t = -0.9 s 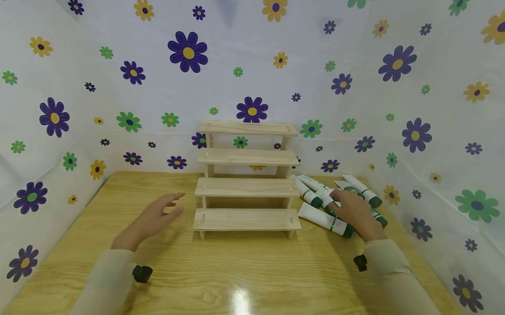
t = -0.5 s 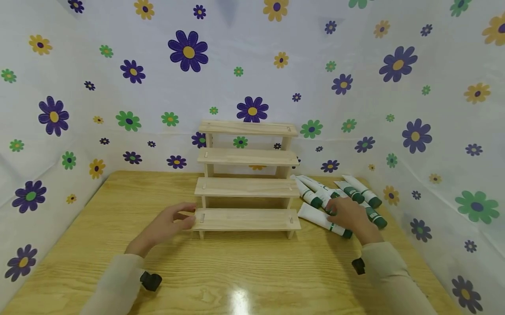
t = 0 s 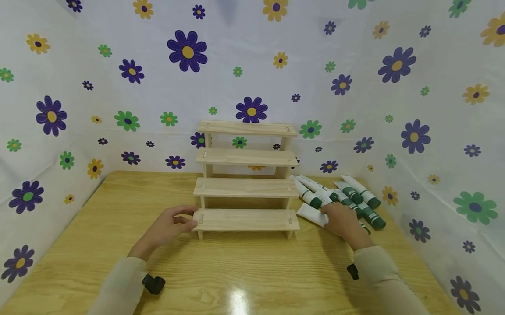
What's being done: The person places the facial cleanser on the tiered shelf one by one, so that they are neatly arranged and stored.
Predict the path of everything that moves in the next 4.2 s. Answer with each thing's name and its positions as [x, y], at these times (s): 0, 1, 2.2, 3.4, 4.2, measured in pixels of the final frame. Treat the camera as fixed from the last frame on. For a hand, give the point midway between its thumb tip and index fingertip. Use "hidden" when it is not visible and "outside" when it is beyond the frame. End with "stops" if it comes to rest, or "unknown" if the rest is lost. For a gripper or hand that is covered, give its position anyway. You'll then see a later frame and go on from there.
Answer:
tall white cleanser tube with green cap: [322, 220] [322, 222] [321, 193] [296, 140] [270, 121]
right hand: [322, 218] [320, 219] [320, 189] [298, 137] [271, 120]

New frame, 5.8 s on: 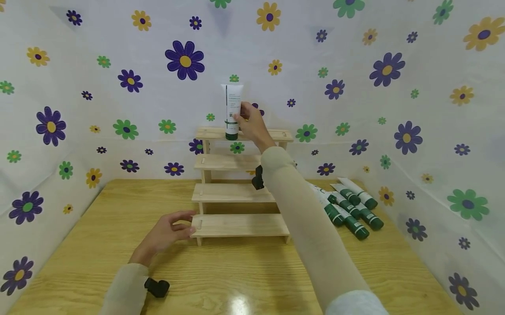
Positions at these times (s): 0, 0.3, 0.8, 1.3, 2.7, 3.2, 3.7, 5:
tall white cleanser tube with green cap: [232, 112] [230, 111] [226, 110] [224, 110] stops
right hand: [236, 111] [234, 110] [231, 110] [228, 109] [236, 110] [249, 116] [267, 125] [299, 149]

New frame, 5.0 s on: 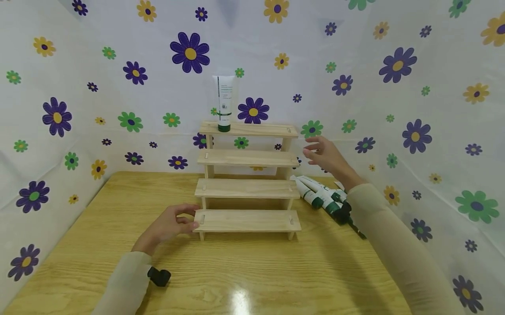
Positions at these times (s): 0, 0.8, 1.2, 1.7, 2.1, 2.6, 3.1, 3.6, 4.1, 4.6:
short green and white cleanser tube: [330, 204] [330, 204] [330, 204] [330, 204] [330, 204] [331, 208] [330, 208] [332, 201] [325, 172] [317, 147]
right hand: [303, 145] [317, 170] [323, 181] [330, 193] [335, 201] [334, 205] [332, 205] [334, 200] [329, 173] [322, 148]

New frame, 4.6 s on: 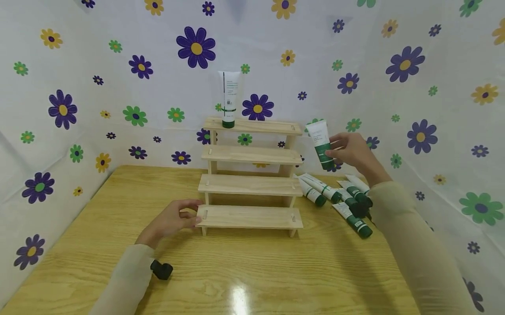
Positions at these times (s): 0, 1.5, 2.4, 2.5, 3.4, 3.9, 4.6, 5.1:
short green and white cleanser tube: [322, 145] [291, 118] [268, 109] [268, 109] [264, 108] [260, 107] stops
right hand: [326, 147] [295, 122] [274, 114] [273, 113] [269, 112] [266, 111] [267, 110] [291, 119]

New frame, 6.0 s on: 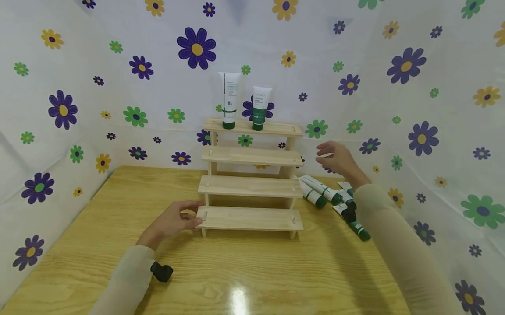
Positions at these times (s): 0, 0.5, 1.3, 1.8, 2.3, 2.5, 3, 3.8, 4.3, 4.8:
tall white cleanser tube with green cap: [310, 192] [310, 192] [310, 192] [308, 193] [311, 196] [311, 197] [311, 196] [324, 182] [327, 169] [328, 162]
right hand: [316, 153] [316, 175] [312, 189] [311, 192] [314, 194] [313, 196] [312, 200] [327, 183] [331, 173] [333, 166]

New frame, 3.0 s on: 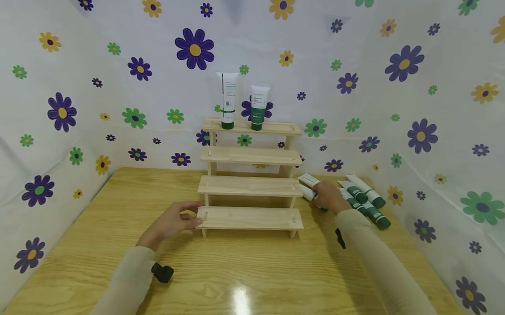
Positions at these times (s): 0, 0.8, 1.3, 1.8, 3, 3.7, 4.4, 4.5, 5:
tall white cleanser tube with green cap: [311, 195] [323, 181] [326, 168] [327, 161] [327, 136] [324, 123] [318, 112] [316, 111] [311, 109]
right hand: [312, 199] [327, 182] [331, 172] [332, 164] [328, 139] [326, 127] [319, 117] [318, 116] [314, 115]

